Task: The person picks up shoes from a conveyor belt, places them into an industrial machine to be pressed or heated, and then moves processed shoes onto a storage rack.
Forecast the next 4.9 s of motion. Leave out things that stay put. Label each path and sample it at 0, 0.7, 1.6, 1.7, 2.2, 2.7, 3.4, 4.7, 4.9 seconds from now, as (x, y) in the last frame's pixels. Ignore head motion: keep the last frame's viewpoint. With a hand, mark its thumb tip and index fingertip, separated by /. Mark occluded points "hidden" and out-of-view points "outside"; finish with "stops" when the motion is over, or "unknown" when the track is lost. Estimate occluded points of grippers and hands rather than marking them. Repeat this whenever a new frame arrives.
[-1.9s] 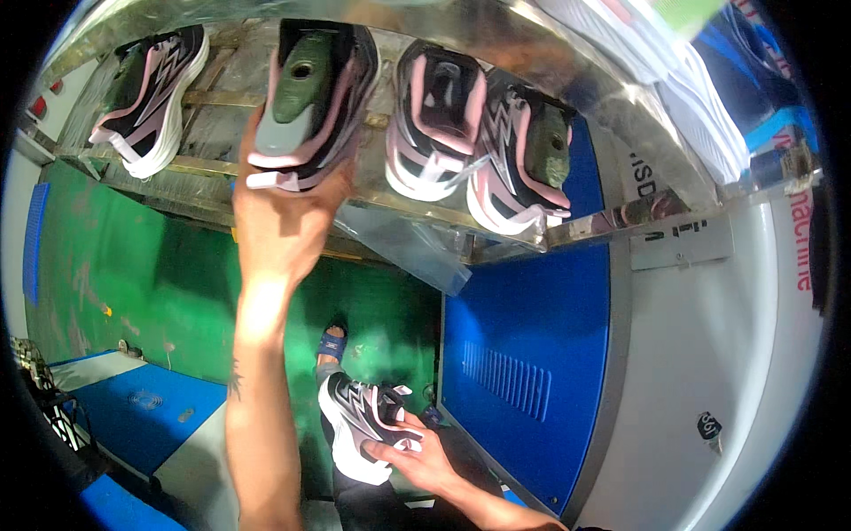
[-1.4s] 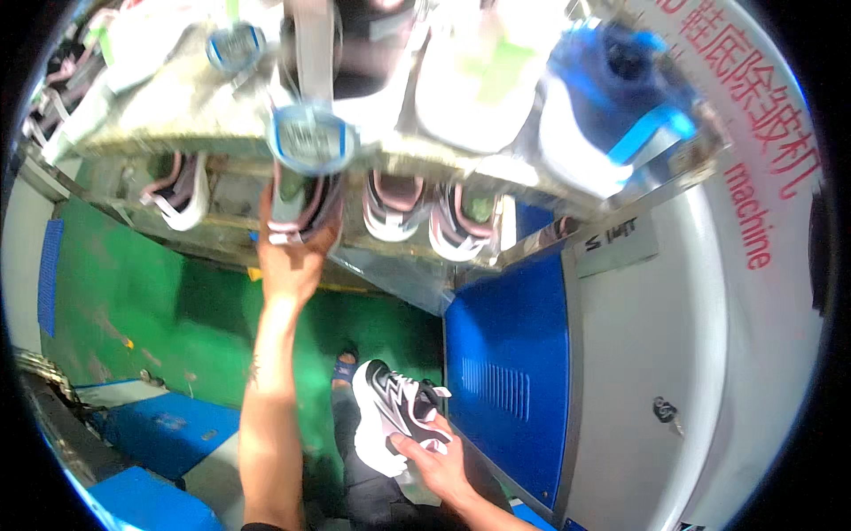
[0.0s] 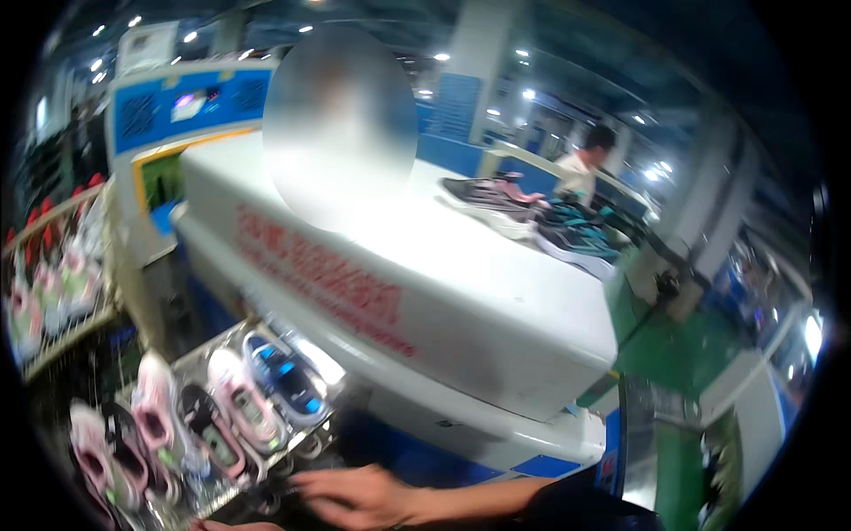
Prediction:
black and pink sneaker: (492, 202) (488, 199) (452, 467) (431, 472) (401, 456) (389, 529) (424, 523) (633, 493) (674, 486)
black and pink sneaker with green last: (308, 432) (308, 432) (308, 432) (308, 432) (308, 432) (308, 432) (304, 431) (296, 470) (354, 455)
left hand: (218, 527)/(203, 525) (437, 451)/(435, 447) (399, 479)/(408, 419) (404, 488)/(415, 430) (388, 482)/(357, 450) (378, 478)/(356, 476) (315, 425)/(283, 424) (335, 523)/(341, 502) (402, 511)/(401, 494)
right hand: (346, 501)/(336, 482) (511, 217)/(519, 204) (546, 479)/(516, 438) (550, 455)/(516, 421) (475, 465)/(445, 429) (426, 523)/(426, 518) (444, 530)/(450, 528) (599, 523)/(610, 504) (641, 506)/(645, 489)

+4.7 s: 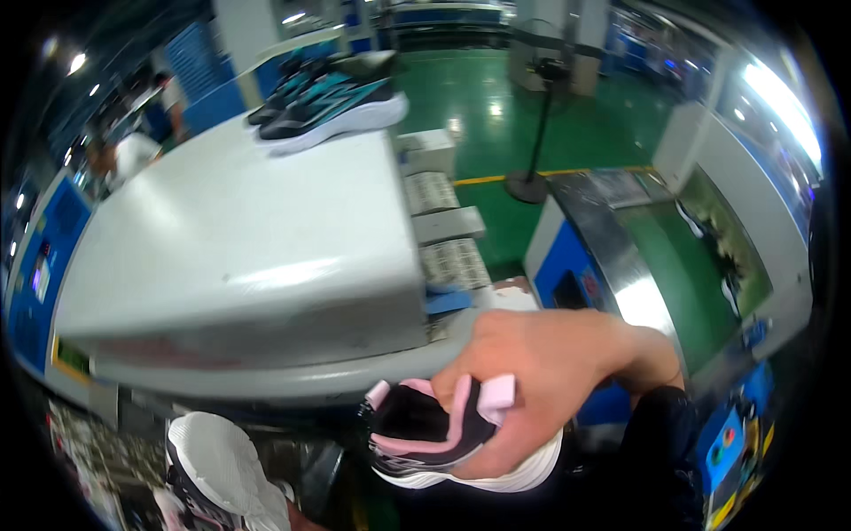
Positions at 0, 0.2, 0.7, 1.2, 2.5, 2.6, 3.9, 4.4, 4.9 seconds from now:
black and pink sneaker: (452, 435) (573, 394) (536, 145) (416, 160) (416, 160) (416, 160) hidden hidden hidden
black and pink sneaker with green last: (221, 478) (235, 444) (559, 313) (511, 266) (447, 254) (447, 254) hidden hidden hidden
black and teal sneaker: hidden hidden hidden hidden hidden hidden hidden (670, 248) (736, 236)
left hand: (278, 507)/(285, 483) (311, 473)/(317, 452) (452, 373)/(446, 370) (519, 326)/(505, 331) (554, 294)/(553, 286) (552, 294)/(551, 286) (642, 234)/(643, 225) (640, 229)/(642, 222) (724, 266)/(732, 271)
right hand: (470, 458)/(483, 418) (545, 412)/(544, 376) (540, 171)/(540, 162) (470, 228)/(462, 215) (468, 264)/(448, 236) (487, 243)/(472, 217) (700, 204)/(706, 199) (675, 247)/(675, 267) (720, 250)/(732, 265)

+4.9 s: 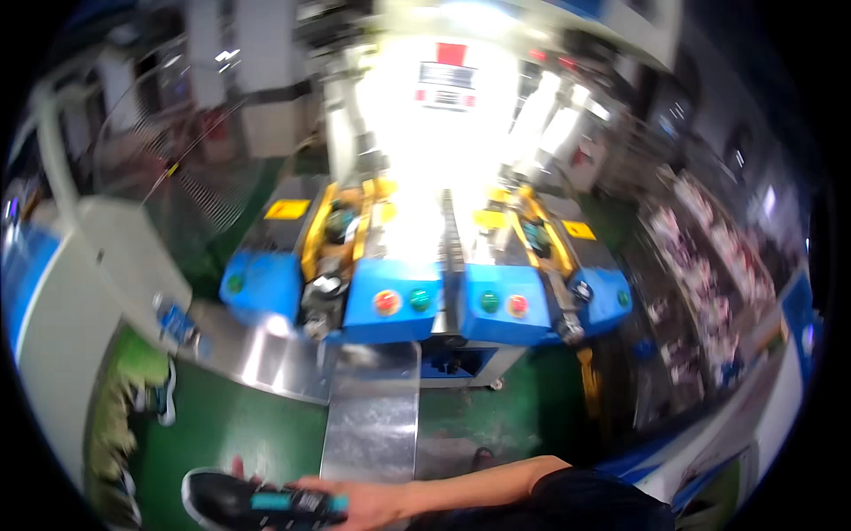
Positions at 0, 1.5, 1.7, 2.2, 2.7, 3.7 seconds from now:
black and teal sneaker: (259, 502) (556, 252) (530, 247) (528, 244) (539, 235) hidden
black and teal sneaker: (536, 236) (559, 270) (504, 340) (456, 397) (453, 404) (321, 483)
left hand: (304, 490)/(271, 464) (547, 322)/(506, 310) (506, 394)/(472, 393) (436, 427)/(426, 431) (435, 429)/(422, 433) (276, 520)/(254, 522)
right hand: (325, 522)/(301, 482) (563, 243)/(555, 248) (530, 243)/(539, 237) (526, 245)/(537, 236) (443, 318)/(439, 301) (264, 489)/(239, 467)

